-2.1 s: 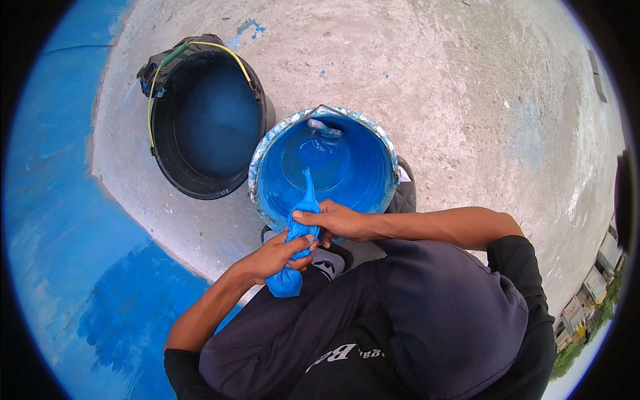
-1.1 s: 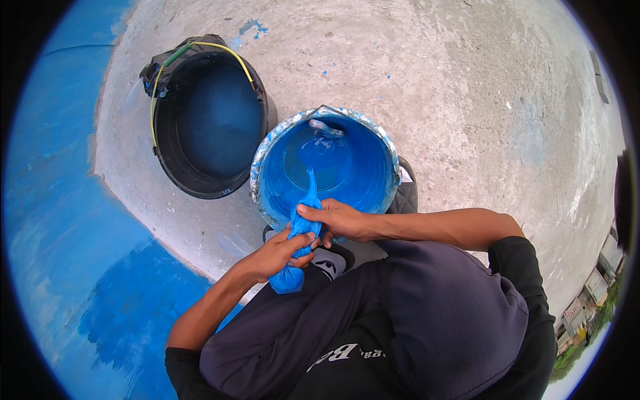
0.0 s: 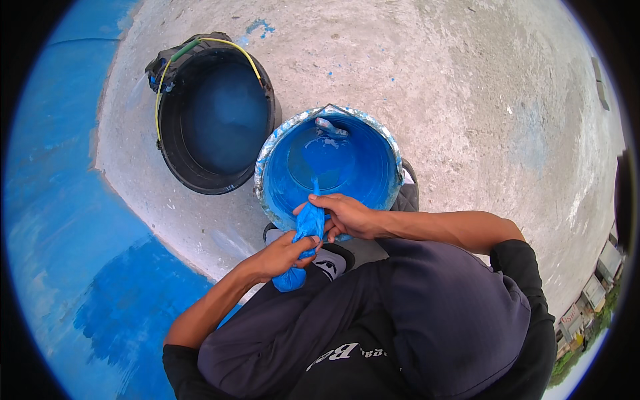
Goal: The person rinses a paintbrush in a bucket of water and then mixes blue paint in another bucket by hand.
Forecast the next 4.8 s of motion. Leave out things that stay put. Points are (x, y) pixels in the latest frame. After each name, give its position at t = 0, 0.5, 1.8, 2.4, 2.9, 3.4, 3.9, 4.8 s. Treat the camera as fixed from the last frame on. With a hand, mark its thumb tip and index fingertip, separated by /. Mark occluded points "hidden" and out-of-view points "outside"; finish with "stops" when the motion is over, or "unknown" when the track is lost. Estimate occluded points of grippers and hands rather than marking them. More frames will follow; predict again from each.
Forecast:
plastic bag of blue paint: (303, 238) (304, 240) (308, 238) (314, 247) (312, 244) (313, 242) (316, 243) (319, 241)
left hand: (319, 238)/(316, 251) (319, 240)/(311, 256) (321, 243)/(311, 258) (320, 260)/(312, 267) (318, 256)/(309, 263) (318, 254)/(309, 262) (320, 256)/(312, 263) (325, 255)/(320, 261)
right hand: (312, 196)/(297, 215) (314, 195)/(302, 213) (318, 192)/(306, 209) (317, 206)/(319, 225) (317, 199)/(316, 217) (319, 191)/(315, 211) (320, 191)/(316, 209) (320, 186)/(321, 199)

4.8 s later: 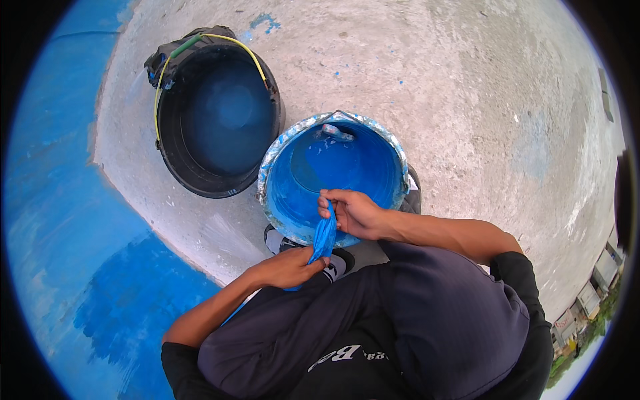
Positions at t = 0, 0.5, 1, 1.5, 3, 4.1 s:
plastic bag of blue paint: (321, 246) (325, 256) (319, 282) (171, 288) (313, 82) (274, 108)
left hand: (326, 260)/(320, 265) (337, 267)/(339, 264) (339, 291)/(350, 280) (264, 228)/(280, 150) (206, 158)/(180, 154) (206, 159)/(180, 156)
right hand: (323, 191)/(324, 204) (316, 221)/(331, 246) (328, 286)/(350, 300) (134, 345)/(272, 309) (308, 63)/(328, 63) (249, 90)/(257, 83)

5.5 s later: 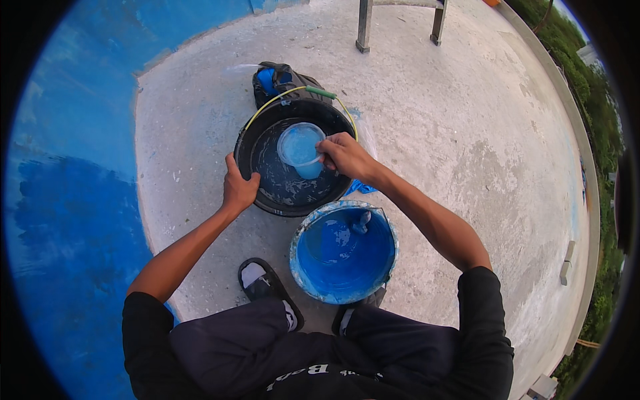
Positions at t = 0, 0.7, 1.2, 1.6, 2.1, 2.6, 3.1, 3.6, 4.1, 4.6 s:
clear plastic cup: (302, 148) (315, 163) (352, 261) (347, 272) (328, 262) (321, 254) (302, 266) (297, 273) (302, 272) (304, 273)
left hand: (255, 173)/(237, 152) (256, 173)/(237, 151) (256, 174)/(236, 152) (256, 175)/(234, 152) (285, 251)/(290, 214) (307, 294)/(300, 233) (299, 289)/(302, 249) (300, 297)/(305, 260) (304, 294)/(308, 260) (306, 293)/(312, 266)
right hand: (317, 145)/(321, 162) (338, 156)/(348, 181) (367, 252)/(383, 267) (362, 265)/(374, 278) (343, 265)/(345, 281) (335, 261)/(331, 281) (333, 258)/(340, 264) (365, 221)/(367, 203) (364, 226)/(367, 214) (362, 231)/(360, 225)

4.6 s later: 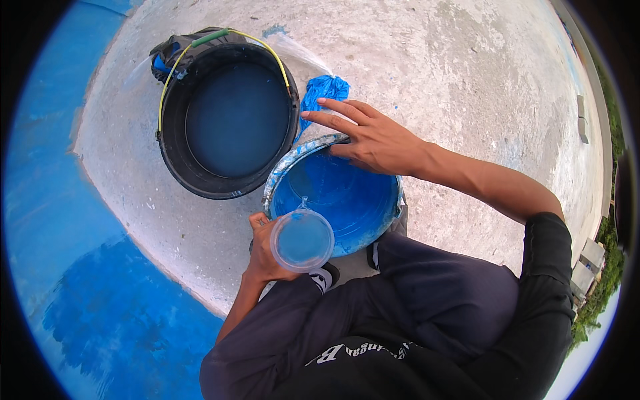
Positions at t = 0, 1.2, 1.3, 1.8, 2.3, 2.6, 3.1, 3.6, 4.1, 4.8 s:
paint-stained paintbrush: (338, 152) (344, 188) (347, 184) (340, 181) (341, 180) (329, 178) (330, 178) (324, 187) (330, 195) (322, 169)
right hand: (344, 162)/(338, 155) (355, 200)/(363, 189) (352, 193)/(362, 188) (347, 195)/(358, 195) (346, 197)/(356, 198) (343, 191)/(354, 189) (347, 188)/(356, 190) (339, 194)/(351, 192) (344, 198)/(353, 198) (338, 181)/(348, 183)

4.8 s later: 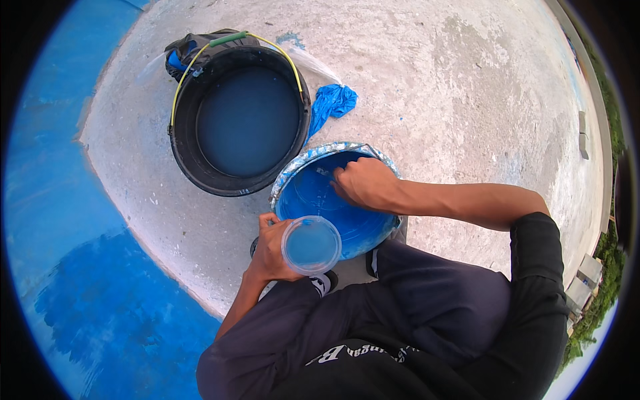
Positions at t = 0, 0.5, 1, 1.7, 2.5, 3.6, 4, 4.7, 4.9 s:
clear plastic cup: (311, 245) (312, 244) (313, 248) (311, 249) (308, 246) (307, 247) (308, 249) (242, 209) (227, 170)
paint-stained paintbrush: (327, 174) (326, 187) (335, 208) (326, 196) (336, 171) (313, 177) (336, 205) (324, 194) (325, 169)
left hand: (317, 266)/(305, 232) (318, 264)/(306, 227) (320, 266)/(308, 231) (318, 267)/(309, 232) (318, 273)/(306, 232) (318, 269)/(306, 232) (316, 272)/(306, 232) (280, 230)/(237, 174) (262, 184)/(219, 148)
right hand: (343, 186)/(352, 189) (338, 197)/(350, 196) (341, 207)/(354, 202) (344, 199)/(353, 200) (348, 190)/(356, 192) (326, 191)/(339, 186) (342, 213)/(354, 213) (340, 201)/(348, 198) (335, 187)/(346, 182)

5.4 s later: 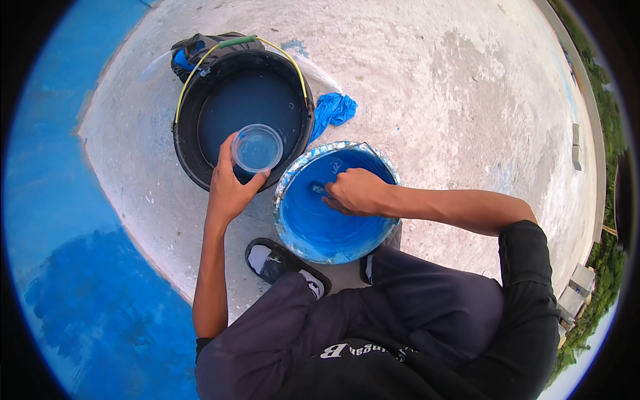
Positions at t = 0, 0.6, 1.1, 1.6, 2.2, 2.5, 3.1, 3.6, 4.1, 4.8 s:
clear plastic cup: (257, 149) (253, 96) stops
paint-stained paintbrush: (321, 190) (331, 186) (348, 179) (338, 170) (336, 179) (350, 186) (346, 177) (338, 169) (329, 196) (321, 191)
left hand: (265, 171)/(240, 134) (300, 192)/(280, 158) (289, 188)/(292, 161) (285, 195)/(304, 163) unknown
right hand: (330, 200)/(343, 198) (339, 195)/(351, 191) (351, 193)/(359, 194) (341, 183)/(355, 184) (340, 185)/(354, 187) (352, 193)/(367, 195) (348, 188)/(362, 191) (339, 178)/(353, 182) (335, 200)/(350, 202) (330, 196)/(345, 198)

